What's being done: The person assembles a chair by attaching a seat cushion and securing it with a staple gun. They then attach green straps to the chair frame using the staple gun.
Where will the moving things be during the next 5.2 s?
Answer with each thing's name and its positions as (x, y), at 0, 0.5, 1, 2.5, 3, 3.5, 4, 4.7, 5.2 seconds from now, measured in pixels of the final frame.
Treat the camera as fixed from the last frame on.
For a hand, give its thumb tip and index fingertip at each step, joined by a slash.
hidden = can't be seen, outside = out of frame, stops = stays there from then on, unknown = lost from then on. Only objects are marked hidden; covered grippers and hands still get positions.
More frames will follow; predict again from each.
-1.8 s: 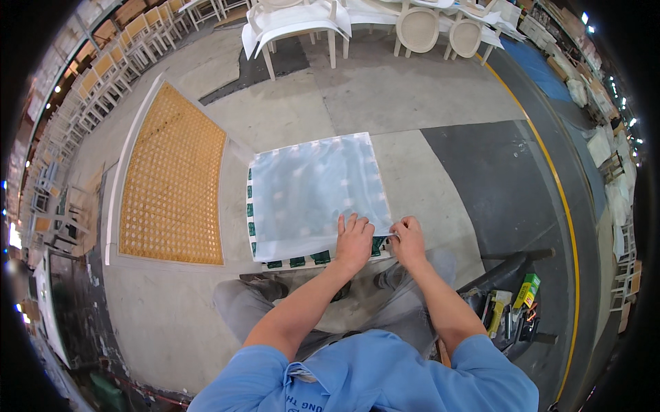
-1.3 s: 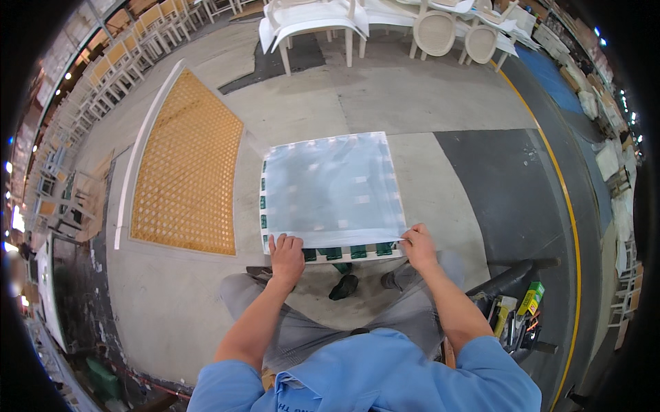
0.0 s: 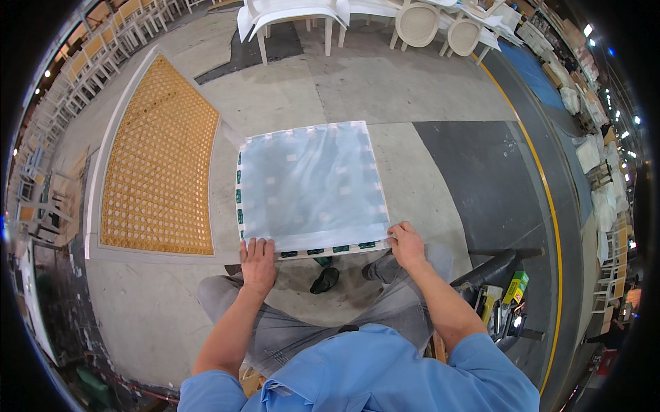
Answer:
yellow pneumatic staple gun: (489, 304) (489, 304) (489, 304) (489, 304) (489, 304) (489, 304) (486, 306) (489, 240) (407, 234)
left hand: (269, 254)/(270, 243) (264, 257)/(266, 251) (274, 262)/(277, 247) (380, 243)/(381, 236) (382, 243)/(380, 241) (382, 253)/(385, 241) (380, 259)/(385, 242) (371, 265)/(384, 243) (374, 267)/(388, 245)
right hand: (390, 239)/(390, 233) (389, 238)/(389, 236) (390, 240)/(391, 238) (392, 240)/(389, 237) (393, 244)/(390, 240) (392, 246)/(390, 241) (489, 317)/(495, 317) (477, 250)/(480, 236) (418, 247)/(397, 229)

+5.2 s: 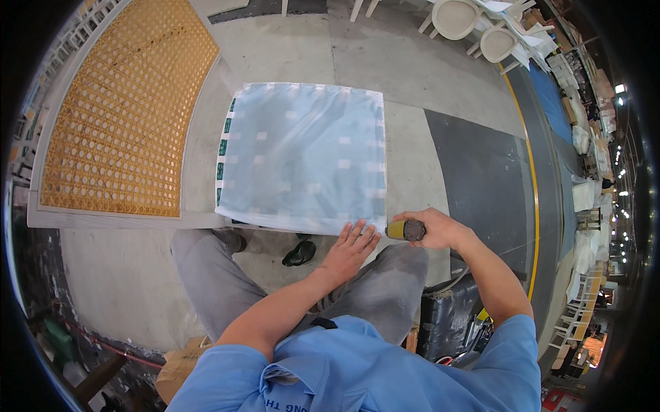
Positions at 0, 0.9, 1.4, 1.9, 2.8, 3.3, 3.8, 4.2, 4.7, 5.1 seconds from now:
white wooden chair with cane back: (223, 147) (223, 147) (221, 146) (205, 144) (205, 123) stops
thin white fabric sheet: (303, 157) (303, 156) (302, 159) (284, 170) (281, 163) (268, 167) (270, 166) (269, 166) (261, 161) (260, 163)
yellow pneumatic staple gun: (407, 230) (401, 208) (435, 215) (440, 252) (405, 246) (386, 236) (321, 225) (274, 239) (260, 248) (256, 250)
left hand: (359, 254)/(379, 233) (360, 255)/(378, 234) (274, 212)/(276, 218) (230, 200)/(234, 199) (216, 182)/(218, 180) (188, 189)/(183, 173) (254, 223)/(249, 233) (265, 229)/(261, 240) stops
right hand: (412, 245)/(395, 220) (407, 223)/(391, 200) (426, 234)/(426, 201) (427, 264)/(429, 227) (401, 259)/(402, 221) (388, 252)/(387, 213) (350, 234)/(329, 195) (316, 234)/(278, 217) (297, 231)/(264, 237) (294, 232)/(262, 239)

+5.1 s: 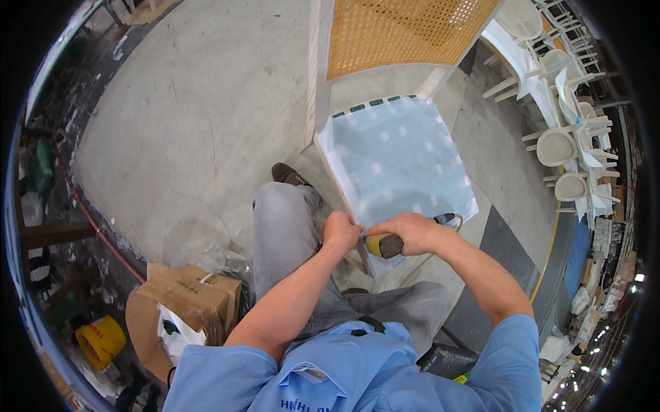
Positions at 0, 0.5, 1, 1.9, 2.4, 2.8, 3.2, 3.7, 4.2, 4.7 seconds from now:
yellow pneumatic staple gun: (384, 245) (394, 219) (374, 203) (393, 195) (397, 188) (359, 160) (350, 162) (377, 141) (342, 132) (392, 137)
left hand: (362, 228)/(351, 230) (349, 187)/(342, 195) (347, 190)/(343, 190) (344, 158)/(334, 161) (335, 152)/(328, 156) (336, 153)/(331, 159) (336, 154)/(331, 159) (333, 145)/(326, 151) (328, 143)/(326, 148) (328, 140)/(325, 145)
right hand: (401, 247)/(370, 235) (401, 232)/(378, 206) (385, 219)/(361, 196) (396, 216)/(378, 186) (403, 209)/(385, 180) (373, 181)/(350, 158) (367, 183)/(341, 161) (390, 170)/(368, 141) (357, 159)/(336, 138) (385, 150)/(383, 146)

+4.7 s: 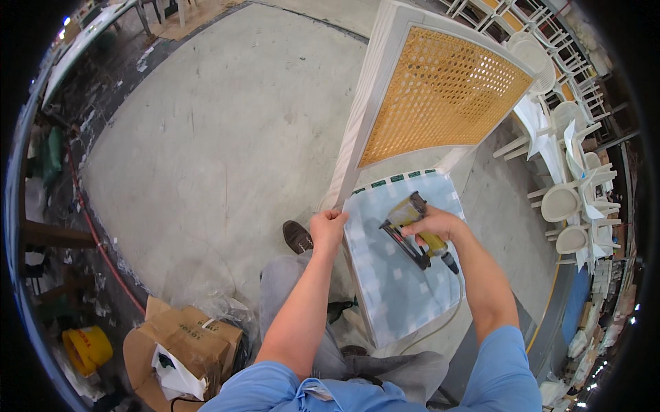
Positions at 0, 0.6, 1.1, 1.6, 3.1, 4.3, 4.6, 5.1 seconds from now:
white wooden chair with cane back: (393, 180) (393, 180) (393, 180) (393, 180) (393, 180) (398, 183) (387, 188) (384, 191)
thin white fabric sheet: (403, 255) (408, 252) (408, 250) (410, 253) (408, 257) (415, 260) (409, 267) (415, 263)
yellow pneumatic staple gun: (412, 225) (423, 228) (423, 228) (423, 228) (368, 208) (474, 312) (472, 325) (484, 268)
left hand: (347, 212)/(343, 216) (343, 212)/(344, 215) (342, 214)/(338, 214) (343, 215)/(337, 217) (346, 215)/(338, 213) (364, 233)/(359, 236) (356, 245)/(351, 250) (416, 211)/(405, 187)
right hand: (403, 232)/(400, 225) (384, 217)/(374, 208) (351, 215)/(351, 212) (352, 209)/(352, 204) (373, 230)/(363, 203) (449, 301)/(459, 281) (451, 313)/(455, 303) (460, 259)/(460, 255)

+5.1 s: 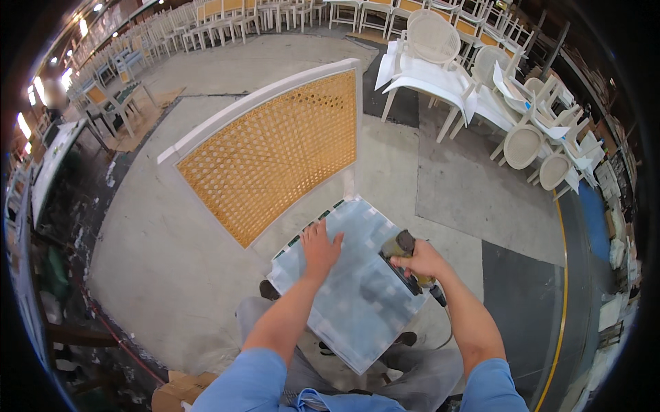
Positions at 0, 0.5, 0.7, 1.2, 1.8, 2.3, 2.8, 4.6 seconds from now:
thin white fabric sheet: (352, 279) (362, 282) (359, 280) (339, 283) (350, 281) (350, 281) (350, 281) hidden
yellow pneumatic staple gun: (407, 260) (370, 208) (365, 206) (355, 211) (317, 250) (300, 261) (297, 262) outside
left hand: (343, 236)/(327, 220) (347, 210)/(337, 213) (345, 209)/(337, 213) (339, 220)/(334, 212) (289, 264)/(267, 265) stops
right hand: (393, 260)/(397, 256) (357, 205)/(361, 205) (352, 203)/(357, 203) (346, 208)/(352, 202) (307, 248)/(310, 246) (288, 263)/(293, 258) (284, 264)/(290, 257) (452, 334)/(447, 327)

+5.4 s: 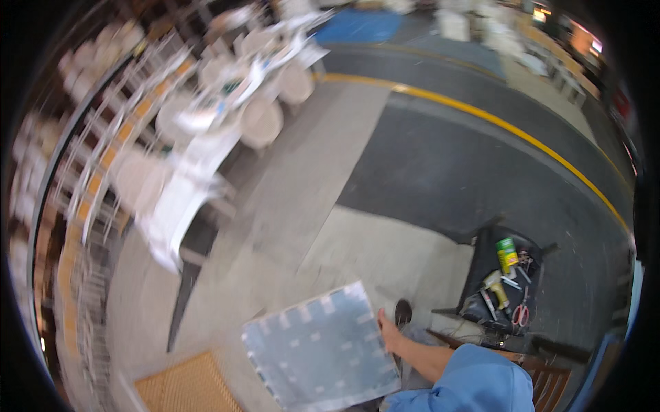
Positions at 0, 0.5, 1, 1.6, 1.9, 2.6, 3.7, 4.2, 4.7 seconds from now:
white wooden chair with cane back: (258, 376) (262, 166) (416, 70) (486, 70) (495, 60) (527, 52) (554, 62) (566, 65) (574, 80)
thin white fabric sheet: (320, 350) (373, 152) (471, 95) (517, 84) (520, 71) (542, 58) (561, 61) (569, 62) (578, 81)
left hand: outside (136, 262)/(130, 268) (262, 80)/(261, 92) (397, 41)/(393, 38) (430, 30)/(429, 29) (482, 19)/(484, 25) (536, 38)/(535, 40) (554, 40)/(554, 42) (571, 61)/(570, 62)
right hand: (383, 306)/(367, 318) (449, 161)/(422, 164) (540, 153)/(522, 150) (563, 151)/(552, 154) (561, 131)/(553, 138) (571, 103)/(566, 108) (579, 95)/(576, 101) (579, 95)/(577, 101) (583, 109)/(580, 112)

